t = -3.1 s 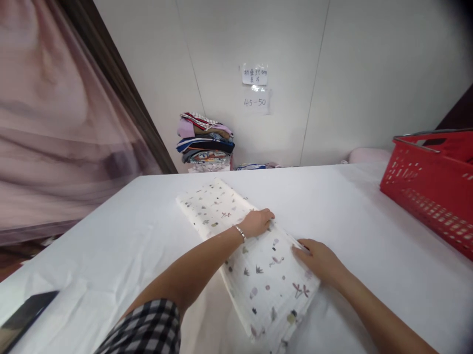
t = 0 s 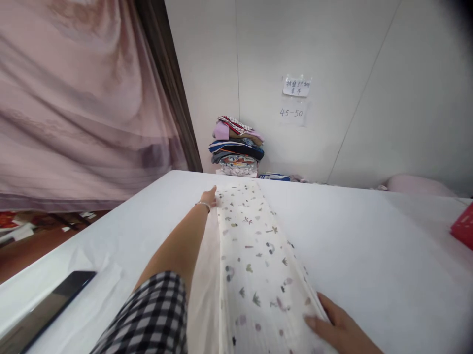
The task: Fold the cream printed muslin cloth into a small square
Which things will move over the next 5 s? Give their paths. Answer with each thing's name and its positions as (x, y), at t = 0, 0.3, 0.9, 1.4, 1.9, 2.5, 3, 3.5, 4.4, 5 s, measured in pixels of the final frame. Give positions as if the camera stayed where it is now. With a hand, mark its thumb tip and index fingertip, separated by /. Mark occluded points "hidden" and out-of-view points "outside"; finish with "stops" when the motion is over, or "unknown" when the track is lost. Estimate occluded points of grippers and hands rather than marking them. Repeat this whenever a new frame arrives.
cream printed muslin cloth: (255, 261) (261, 270) (239, 305) (239, 283) stops
left hand: (217, 187)/(215, 190) (226, 240)/(226, 247) (200, 297)/(196, 282) (213, 253)/(205, 239) (283, 263)/(270, 262) (275, 259)/(272, 264) (273, 258)/(271, 265) (275, 261)/(271, 262) (277, 251)/(271, 265) (215, 262)/(206, 254)
right hand: (311, 315)/(296, 290) (321, 322)/(307, 313) outside (275, 250)/(277, 255) (275, 269)/(273, 270) (275, 269)/(275, 271) (277, 268)/(273, 269) (279, 272)/(276, 273) (282, 271)/(278, 272) (283, 264)/(281, 267)

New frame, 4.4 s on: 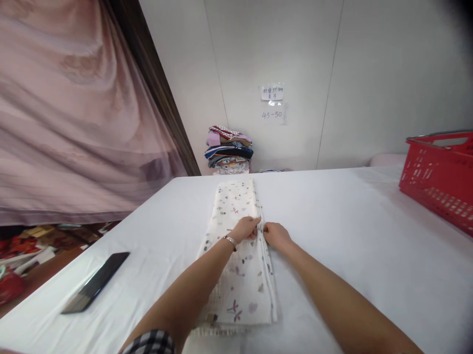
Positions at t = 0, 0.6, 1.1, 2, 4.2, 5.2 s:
cream printed muslin cloth: (236, 244) (237, 245) (237, 245) (237, 244) (226, 231) (241, 226)
left hand: (260, 218)/(257, 229) (215, 231)/(209, 231) (213, 236)/(209, 231) (212, 238)/(209, 234) (185, 229)/(198, 225) (226, 213)/(225, 212)
right hand: (266, 233)/(264, 235) (268, 229)/(267, 233) (270, 225)/(270, 228) (260, 203)/(258, 203) (270, 213)/(260, 217) (260, 231)/(265, 223)

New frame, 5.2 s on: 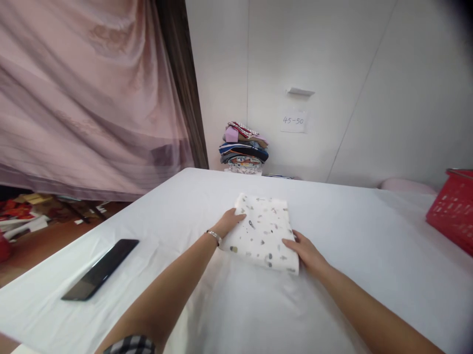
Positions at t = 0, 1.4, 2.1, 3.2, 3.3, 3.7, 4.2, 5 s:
cream printed muslin cloth: (262, 231) (289, 229) (290, 228) (297, 228) (299, 228) (299, 227) (295, 230) (297, 234)
left hand: (248, 215)/(244, 213) (262, 210)/(254, 205) (290, 243)/(292, 236) (292, 248)/(295, 234) (286, 246)/(290, 235) (265, 238)/(273, 228) (254, 236)/(260, 224) (258, 232)/(259, 224)
right hand: (285, 241)/(286, 232) (335, 238)/(335, 234) (332, 241)/(331, 237) (336, 232)/(332, 228) (336, 238)/(333, 235) (332, 241)/(330, 238) (331, 248)/(338, 238) (298, 259)/(292, 254)

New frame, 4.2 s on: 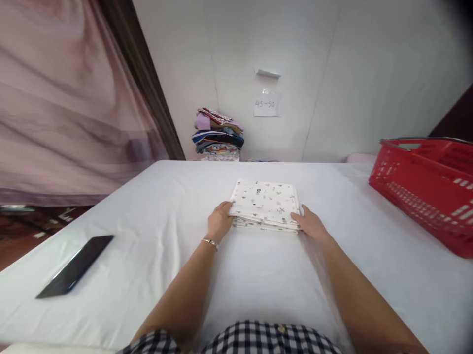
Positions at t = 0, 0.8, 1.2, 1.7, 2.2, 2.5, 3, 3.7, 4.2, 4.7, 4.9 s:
right hand: (293, 214)/(301, 206) (263, 226)/(259, 223) (248, 223)/(245, 220) (242, 220)/(237, 214) (233, 213)/(233, 215) (230, 216)/(234, 213) (232, 212)/(236, 215) (234, 225)/(227, 212) (258, 230)/(251, 224) (253, 234)/(243, 230) (278, 231)/(270, 223)

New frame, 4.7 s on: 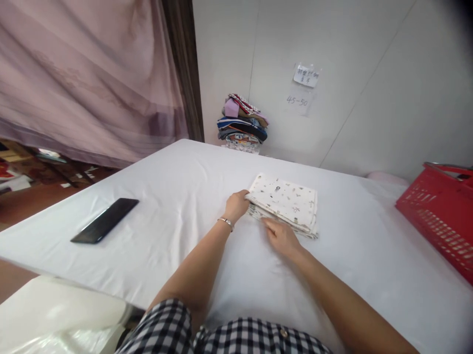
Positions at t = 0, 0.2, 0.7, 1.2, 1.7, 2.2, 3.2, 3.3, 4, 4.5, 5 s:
cream printed muslin cloth: (282, 203) (282, 201) (282, 200) (275, 200) (265, 203) stops
left hand: (245, 201)/(250, 195) (248, 203)/(251, 194) (246, 202)/(250, 193) (240, 197)/(244, 184) (227, 197)/(228, 187) (274, 233)/(281, 224) (281, 226)/(282, 224) (281, 226)/(282, 225) (281, 227)/(283, 233) (281, 230)/(283, 234) (281, 231)/(281, 233)
right hand: (271, 228)/(260, 223) (297, 231)/(289, 222) (319, 224)/(318, 223) (318, 217)/(319, 227) (296, 223)/(294, 227) (293, 230)/(294, 236) (287, 234)/(287, 239) (288, 234)/(288, 239) (285, 233)/(279, 237) stops

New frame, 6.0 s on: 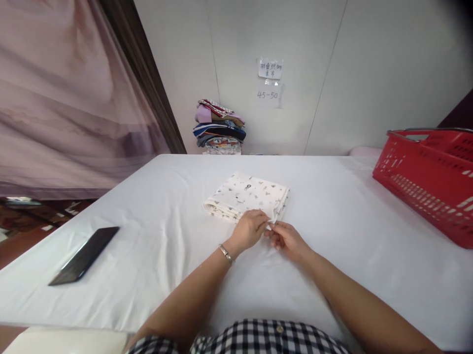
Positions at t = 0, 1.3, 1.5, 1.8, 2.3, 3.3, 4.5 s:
left hand: (266, 220)/(270, 222) (261, 215)/(266, 210) (261, 216)/(266, 210) (263, 218)/(269, 212) (264, 220)/(271, 215) (261, 225)/(271, 222) (260, 225)/(270, 221)
right hand: (269, 225)/(270, 230) (268, 230)/(271, 240) (269, 227)/(272, 236) (273, 223)/(276, 231) (272, 225)/(277, 234) (287, 191)/(280, 186) (294, 191)/(288, 189)

